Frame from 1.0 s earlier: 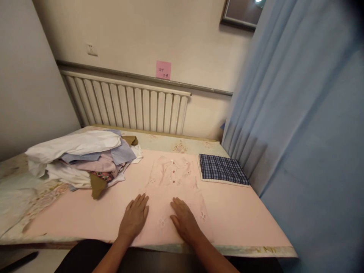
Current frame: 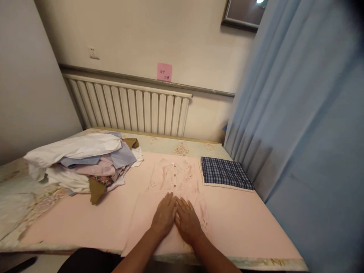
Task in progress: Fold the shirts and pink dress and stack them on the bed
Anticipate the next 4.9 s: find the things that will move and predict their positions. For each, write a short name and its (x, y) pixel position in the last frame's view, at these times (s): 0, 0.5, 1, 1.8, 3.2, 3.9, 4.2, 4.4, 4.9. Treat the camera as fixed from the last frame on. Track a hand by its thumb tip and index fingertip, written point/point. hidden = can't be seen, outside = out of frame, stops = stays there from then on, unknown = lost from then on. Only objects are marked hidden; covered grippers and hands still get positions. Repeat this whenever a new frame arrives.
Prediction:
left hand: (173, 207)/(174, 198) (174, 208)/(174, 196) (167, 207)/(166, 196) (156, 204)/(153, 195) (154, 204)/(151, 194) (165, 248)/(169, 225) (148, 247)/(159, 230) (133, 248)/(148, 230) (131, 241)/(139, 222)
right hand: (176, 216)/(174, 202) (179, 211)/(179, 199) (188, 208)/(189, 197) (194, 208)/(196, 198) (193, 209)/(196, 198) (202, 252)/(195, 233) (210, 250)/(198, 234) (213, 246)/(201, 231) (211, 238)/(203, 224)

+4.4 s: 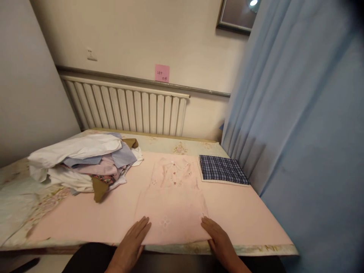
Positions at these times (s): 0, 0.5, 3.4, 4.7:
left hand: (137, 241)/(151, 224) (135, 235)/(142, 217) (147, 189)/(146, 198) (174, 201)/(174, 191)
right hand: (212, 237)/(201, 224) (210, 229)/(203, 217) (198, 187)/(201, 192) (181, 203)/(179, 193)

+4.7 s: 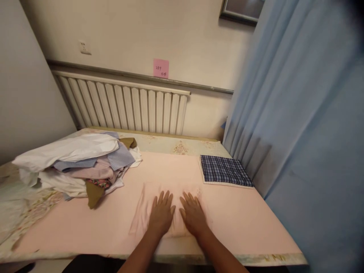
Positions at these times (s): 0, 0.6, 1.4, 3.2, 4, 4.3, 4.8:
pink dress: (172, 209) (172, 209) (170, 210) (175, 218) (177, 218) stops
left hand: (174, 205)/(174, 195) (154, 208)/(152, 196) (139, 234)/(149, 220) (143, 217)/(143, 213) (152, 188)/(149, 184) (150, 187)/(151, 182) (157, 189)/(157, 182)
right hand: (182, 208)/(179, 197) (197, 209)/(196, 199) (210, 229)/(199, 217) (206, 207)/(208, 211) (206, 190)/(205, 187) (203, 187)/(201, 183) (200, 189)/(199, 181)

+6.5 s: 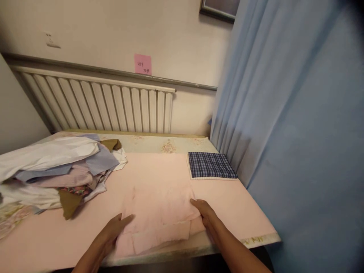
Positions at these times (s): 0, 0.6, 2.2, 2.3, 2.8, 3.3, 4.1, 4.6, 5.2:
pink dress: (159, 218) (161, 218) (159, 218) (159, 216) (192, 175) (212, 158) (209, 165) stops
left hand: (136, 213)/(136, 215) (138, 213)/(138, 213) (134, 209)/(135, 208) (138, 211)/(138, 207) (174, 170)/(174, 167) (198, 154)/(198, 151) (197, 160)/(195, 160) (195, 164)/(192, 159) (201, 157)/(202, 153)

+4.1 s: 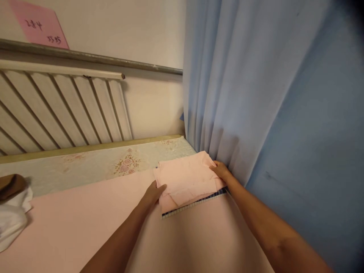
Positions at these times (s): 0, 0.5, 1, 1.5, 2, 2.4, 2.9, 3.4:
left hand: (167, 186)/(165, 182) (165, 191)/(162, 182) (174, 176)/(175, 168) (161, 199)/(159, 190) outside outside unknown
right hand: (211, 168)/(208, 166) (186, 169)/(185, 160) (176, 179)/(173, 170) (178, 181)/(173, 174) (160, 180)/(158, 177) outside unknown

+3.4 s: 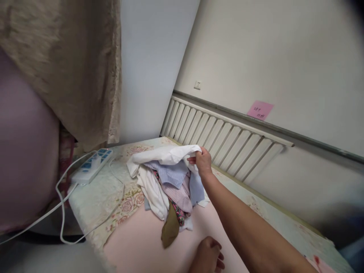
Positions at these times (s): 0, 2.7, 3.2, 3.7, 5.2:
white short-sleeved shirt: (165, 155) hidden hidden outside outside

